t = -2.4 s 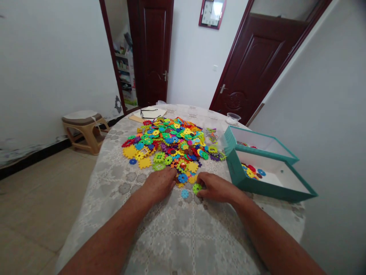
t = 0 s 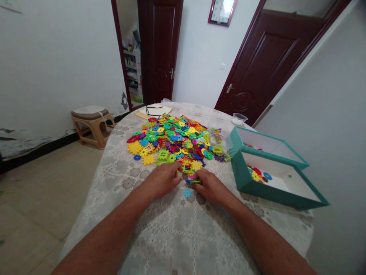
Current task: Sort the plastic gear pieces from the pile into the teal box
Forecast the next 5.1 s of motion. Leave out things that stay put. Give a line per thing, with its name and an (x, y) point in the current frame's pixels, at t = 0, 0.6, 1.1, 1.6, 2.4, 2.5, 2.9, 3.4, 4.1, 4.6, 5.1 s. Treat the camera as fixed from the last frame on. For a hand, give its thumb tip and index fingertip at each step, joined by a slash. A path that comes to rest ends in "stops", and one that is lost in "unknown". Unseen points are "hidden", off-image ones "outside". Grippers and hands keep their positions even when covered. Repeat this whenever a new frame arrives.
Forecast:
lime green round gear: (195, 182) (196, 182) (258, 156) hidden hidden hidden hidden hidden hidden hidden hidden
small light blue gear: (188, 192) (188, 192) (187, 193) (187, 192) (247, 162) hidden hidden hidden hidden hidden hidden
bunch of yellow square gears: hidden hidden hidden hidden (180, 164) (180, 164) (179, 168) (185, 172) (187, 181) stops
left hand: (180, 177)/(181, 173) (187, 184)/(189, 181) (187, 199)/(189, 190) (184, 197)/(186, 192) (172, 170)/(173, 162) (172, 173)/(173, 163) (172, 177)/(176, 169) (178, 180)/(184, 173) (181, 184)/(189, 178) (180, 186)/(184, 182) (178, 185)/(186, 183)
right hand: (195, 184)/(197, 184) (194, 186)/(195, 185) (254, 157)/(253, 152) (229, 160)/(225, 159) (242, 156)/(239, 154) (255, 154)/(253, 151) (202, 170)/(197, 159) (192, 175)/(188, 172) (196, 186)/(187, 183) (199, 176)/(195, 167) (202, 171)/(199, 169)

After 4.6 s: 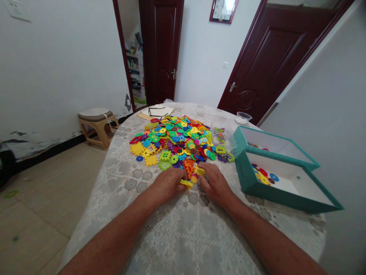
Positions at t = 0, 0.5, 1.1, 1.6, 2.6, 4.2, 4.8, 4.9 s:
bunch of yellow square gears: (186, 183) (188, 185) (187, 188) (189, 192) (186, 193) (183, 182) stops
orange gear piece: (189, 167) (189, 167) (189, 167) (189, 167) (189, 167) (189, 167) (191, 162) (194, 161)
left hand: (182, 187)/(186, 183) (181, 187)/(188, 185) (182, 188)/(190, 182) (190, 194)/(193, 184) (180, 193)/(185, 192) (180, 185)/(181, 182) (180, 184)/(182, 180) (181, 184)/(184, 178)
right hand: (201, 177)/(197, 168) (205, 172)/(202, 170) (198, 176)/(193, 176) (201, 184)/(196, 190) (195, 178)/(194, 177) (221, 139)/(220, 132) (198, 165)/(196, 165) (200, 163)/(197, 162)

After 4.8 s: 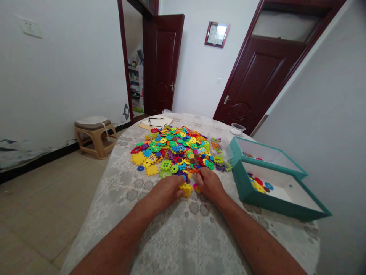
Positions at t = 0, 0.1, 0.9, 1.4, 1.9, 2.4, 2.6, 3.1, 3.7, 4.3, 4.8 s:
bunch of yellow square gears: (186, 189) (185, 190) (194, 187) (223, 188) (200, 205) (230, 172) (250, 147) (266, 160) stops
orange gear piece: (194, 171) (198, 170) (214, 180) (228, 188) (202, 206) (234, 173) hidden hidden hidden hidden hidden
lime green square gear: hidden hidden hidden hidden hidden (166, 175) (166, 175) (166, 175) (166, 175) (166, 175) (200, 182)
yellow square gear: hidden hidden hidden hidden hidden hidden (151, 170) (151, 170) (168, 176) (187, 182) (188, 184)
left hand: (182, 194)/(183, 189) (182, 194)/(185, 187) (185, 189)/(190, 177) (189, 196)/(192, 187) (193, 212)/(195, 196) (178, 172)/(180, 162) (150, 154)/(150, 148) (134, 161)/(135, 155) (163, 178)/(160, 170) (186, 193)/(187, 187) (189, 197)/(188, 183)
right hand: (198, 174)/(196, 175) (201, 172)/(197, 171) (196, 191)/(190, 181) (223, 188)/(215, 180) (202, 204)/(197, 197) (232, 173)/(227, 166) (252, 147)/(253, 143) (207, 179)/(203, 174) (190, 196)/(187, 185) (205, 182)/(204, 179) (199, 188)/(197, 176)

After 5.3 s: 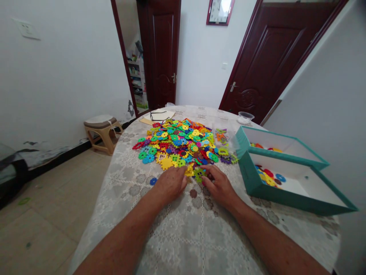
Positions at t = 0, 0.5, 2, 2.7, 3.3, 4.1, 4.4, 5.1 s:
lime green square gear: (199, 175) (198, 176) (186, 183) (188, 182) (187, 181) (191, 181) (187, 179) (191, 184)
yellow square gear: (189, 171) (190, 169) (188, 174) (187, 173) (187, 176) (185, 177) (185, 178) hidden
purple gear piece: hidden hidden hidden hidden hidden hidden (205, 176) (214, 171)
left hand: (184, 178)/(187, 170) (182, 174)/(186, 170) (181, 184)/(186, 179) (182, 183)/(186, 178) (181, 183)/(184, 180) (181, 183)/(186, 175) (180, 182)/(185, 179) (188, 186)/(193, 190)
right hand: (204, 178)/(199, 169) (202, 178)/(197, 170) (196, 182)/(188, 176) (195, 181)/(191, 169) (196, 183)/(190, 179) (196, 182)/(186, 177) (212, 170)/(205, 166) (214, 173)/(209, 172)

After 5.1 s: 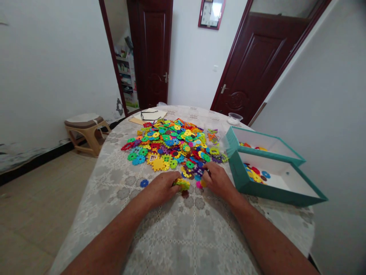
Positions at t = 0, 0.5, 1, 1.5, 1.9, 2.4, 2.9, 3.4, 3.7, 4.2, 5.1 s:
lime green square gear: (183, 184) (183, 184) (182, 186) (180, 186) (180, 186) (179, 185) (179, 184) (188, 182) (232, 146) hidden hidden
purple gear piece: (205, 171) (192, 178) (185, 180) (184, 180) (183, 182) (185, 180) (183, 180) (192, 176) hidden hidden hidden
large yellow gear pieces: (158, 163) (158, 163) (158, 163) (158, 163) (158, 163) (158, 163) (158, 163) (158, 163) (158, 163) (157, 164) (182, 184)
left hand: (180, 187)/(185, 191) (180, 187)/(184, 189) (180, 188)/(184, 187) (178, 188)/(179, 187) (176, 189)/(178, 187) (175, 188)/(177, 185) (175, 187)/(179, 175) (180, 181)/(184, 170) (158, 166)/(160, 164) (155, 169)/(156, 160) (177, 180)/(177, 180)
right hand: (205, 173)/(201, 172) (197, 179)/(194, 181) (192, 181)/(185, 180) (194, 174)/(192, 174) (200, 172)/(197, 173) (193, 178)/(192, 183) (191, 183)/(186, 183) (192, 187)/(185, 172) (233, 150)/(231, 139) (240, 143)/(239, 136) (186, 185)/(182, 186)

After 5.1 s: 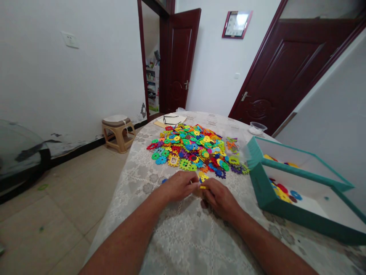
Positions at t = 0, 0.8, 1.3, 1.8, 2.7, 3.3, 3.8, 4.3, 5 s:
large yellow gear pieces: (202, 187) (208, 187) (208, 186) (206, 187) (208, 182) (268, 154) hidden hidden hidden
left hand: (197, 183)/(197, 183) (179, 168)/(184, 165) (190, 171)/(190, 172) (201, 183)/(201, 187) (204, 180)/(208, 174) (187, 175)/(191, 169) (205, 204)/(207, 195) (204, 202)/(205, 200) (163, 187)/(167, 180)
right hand: (206, 189)/(202, 189) (213, 185)/(211, 189) (214, 187)/(212, 187) (210, 191)/(208, 182) (211, 185)/(211, 183) (270, 156)/(269, 152) (250, 172)/(246, 171) (225, 193)/(227, 194) (220, 196)/(220, 195)

